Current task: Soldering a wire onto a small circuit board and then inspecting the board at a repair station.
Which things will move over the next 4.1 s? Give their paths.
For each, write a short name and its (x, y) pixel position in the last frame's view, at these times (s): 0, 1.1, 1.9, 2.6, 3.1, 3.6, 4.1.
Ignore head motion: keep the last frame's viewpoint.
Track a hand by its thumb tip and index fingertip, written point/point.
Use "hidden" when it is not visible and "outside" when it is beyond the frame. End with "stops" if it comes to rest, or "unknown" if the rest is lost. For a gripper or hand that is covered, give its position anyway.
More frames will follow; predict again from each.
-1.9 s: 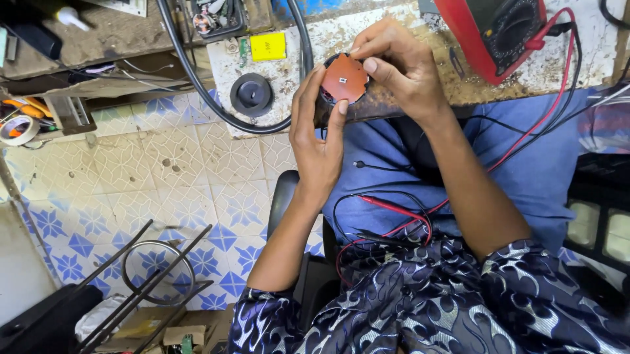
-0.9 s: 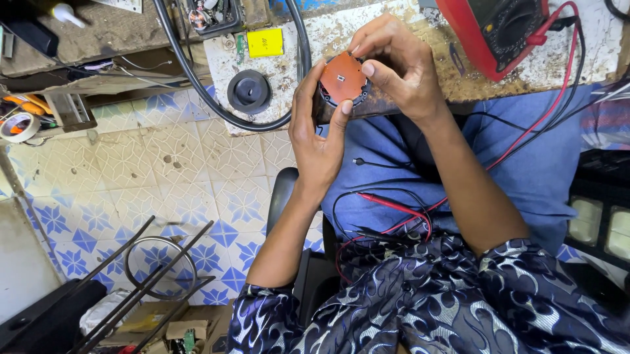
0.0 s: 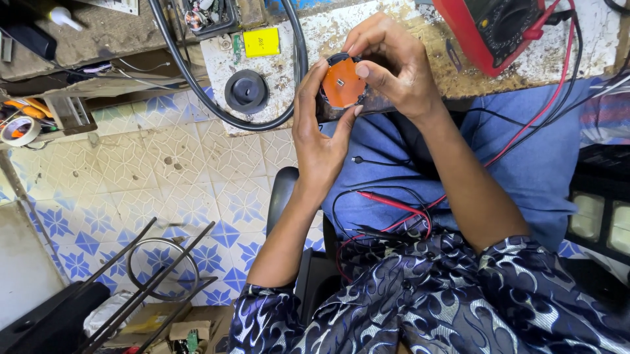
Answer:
round orange circuit board: (343, 84) (345, 81) (346, 89) (342, 98) (339, 111) (355, 94) (357, 91)
left hand: (356, 103)/(323, 66) (341, 100)/(322, 66) (318, 102)/(317, 66) (321, 99)/(318, 86) (317, 107)/(321, 98) (330, 100)/(325, 86) (333, 95)/(329, 85)
right hand: (359, 66)/(354, 52) (358, 60)/(352, 53) (378, 62)/(356, 64) (381, 59)/(355, 40) (391, 46)/(370, 29) (388, 53)/(362, 38) (365, 99)/(354, 45)

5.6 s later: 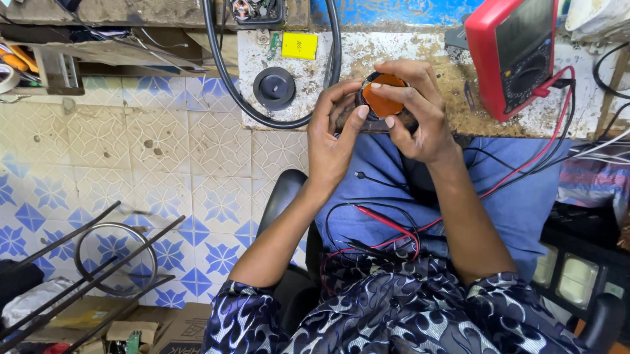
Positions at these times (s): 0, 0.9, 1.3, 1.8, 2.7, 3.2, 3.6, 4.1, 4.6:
round orange circuit board: (384, 95) (394, 94) (391, 93) (385, 95) (395, 99) (393, 104) (391, 108) (381, 111) (378, 119)
round black plastic housing: (375, 104) (391, 98) (389, 96) (381, 100) hidden hidden (387, 116) (378, 119) (371, 129)
black round plastic cap: (274, 88) (274, 88) (274, 88) (274, 88) (274, 88) (278, 74) (301, 64) (346, 17) (368, 21)
left hand: (363, 108)/(359, 86) (381, 114)/(384, 98) (384, 115)/(381, 97) (383, 115)/(364, 73) (376, 124)/(363, 78) (387, 133)/(375, 99) (391, 130)/(372, 83) (386, 136)/(360, 83) (384, 149)/(361, 84)
right hand: (389, 115)/(372, 88) (413, 89)/(393, 71) (407, 93)/(399, 52) (403, 93)/(389, 58) (295, 122)/(285, 87) (287, 106)/(252, 76) (307, 95)/(269, 60) (366, 27)/outside (365, 48)/outside

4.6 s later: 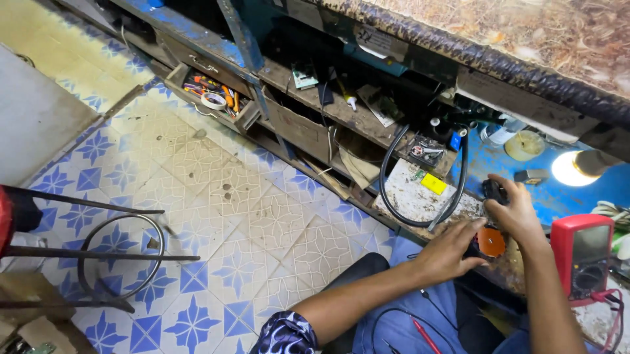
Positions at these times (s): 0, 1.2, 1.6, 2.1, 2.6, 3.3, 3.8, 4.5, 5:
round orange circuit board: (490, 242) (446, 190) (449, 191) (459, 198) (515, 261) (503, 243) (501, 243) (503, 242) (509, 239)
round black plastic housing: (482, 246) (446, 194) (448, 195) (459, 202) (508, 264) (496, 247) (495, 246) (499, 246) (505, 243)
black round plastic cap: (495, 192) (513, 201) stops
red digital multimeter: (585, 260) (597, 258) (595, 255) outside outside (573, 240) (562, 256) stops
left hand: (488, 263)/(486, 217) (461, 202)/(439, 173) (460, 203)/(441, 174) (472, 210)/(452, 181) (514, 285)/(513, 241) (502, 265)/(507, 225) (499, 262)/(505, 225) (506, 263)/(510, 224) (509, 255)/(517, 225)
right hand: (490, 202)/(488, 175) (596, 303)/outside (563, 275)/outside outside outside (540, 251)/(597, 250) (627, 290)/outside outside (579, 285)/(571, 285)

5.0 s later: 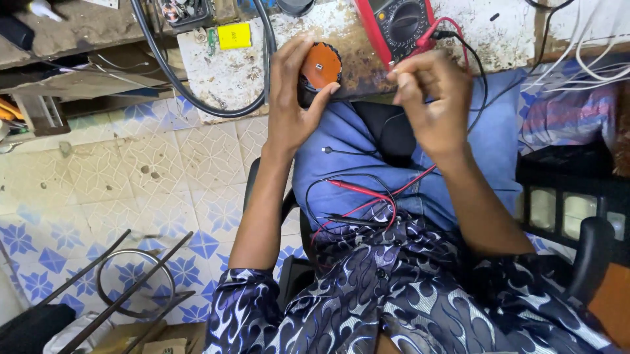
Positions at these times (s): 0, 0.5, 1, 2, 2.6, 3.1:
round orange circuit board: (320, 66) (315, 61) (303, 53) (294, 59) stops
round black plastic housing: (319, 75) (316, 66) (303, 58) (293, 69) stops
small thin piece of wire: (391, 66) (348, 59) (332, 73) (301, 70) stops
left hand: (335, 82)/(312, 41) (307, 78)/(313, 43) (308, 73)/(303, 52) (278, 74)/(294, 54) stops
right hand: (406, 72)/(403, 73) (355, 61)/(355, 64) (337, 78)/(340, 77) (310, 67)/(313, 68) (312, 72)/(314, 73) (310, 66)/(310, 66)

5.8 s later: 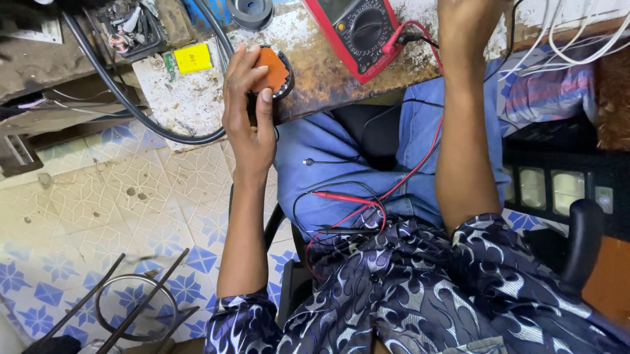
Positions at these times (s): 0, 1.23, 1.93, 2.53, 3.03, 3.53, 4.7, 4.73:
round orange circuit board: (269, 70) (261, 74) (256, 76) stops
round black plastic housing: (275, 78) (266, 82) stops
right hand: outside outside outside outside outside outside (308, 79)/(299, 75) (305, 82)/(296, 75)

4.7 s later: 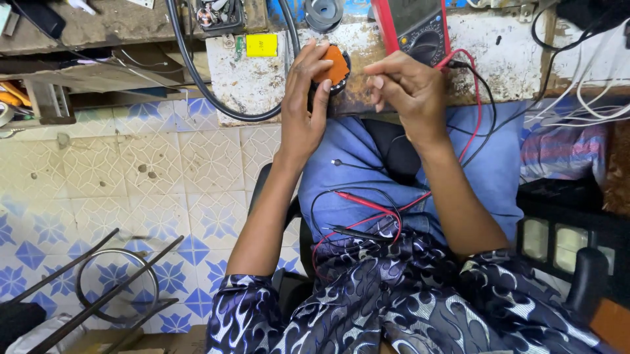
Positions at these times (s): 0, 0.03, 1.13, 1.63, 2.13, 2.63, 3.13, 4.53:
small thin piece of wire: hidden hidden (362, 75) (360, 83) hidden hidden hidden (344, 75)
left hand: (326, 80)/(333, 64) (326, 80)/(333, 64) (326, 82)/(332, 65) (327, 83)/(332, 65) (344, 97)/(346, 80) (341, 98)/(346, 89) (341, 97)/(344, 97) (322, 81)/(316, 58)
right hand: (375, 74)/(367, 69) (371, 76)/(364, 69) (365, 79)/(358, 68) (366, 82)/(362, 80) (356, 93)/(354, 92) (347, 100)/(346, 97) (347, 100)/(349, 97) (353, 74)/(348, 75)

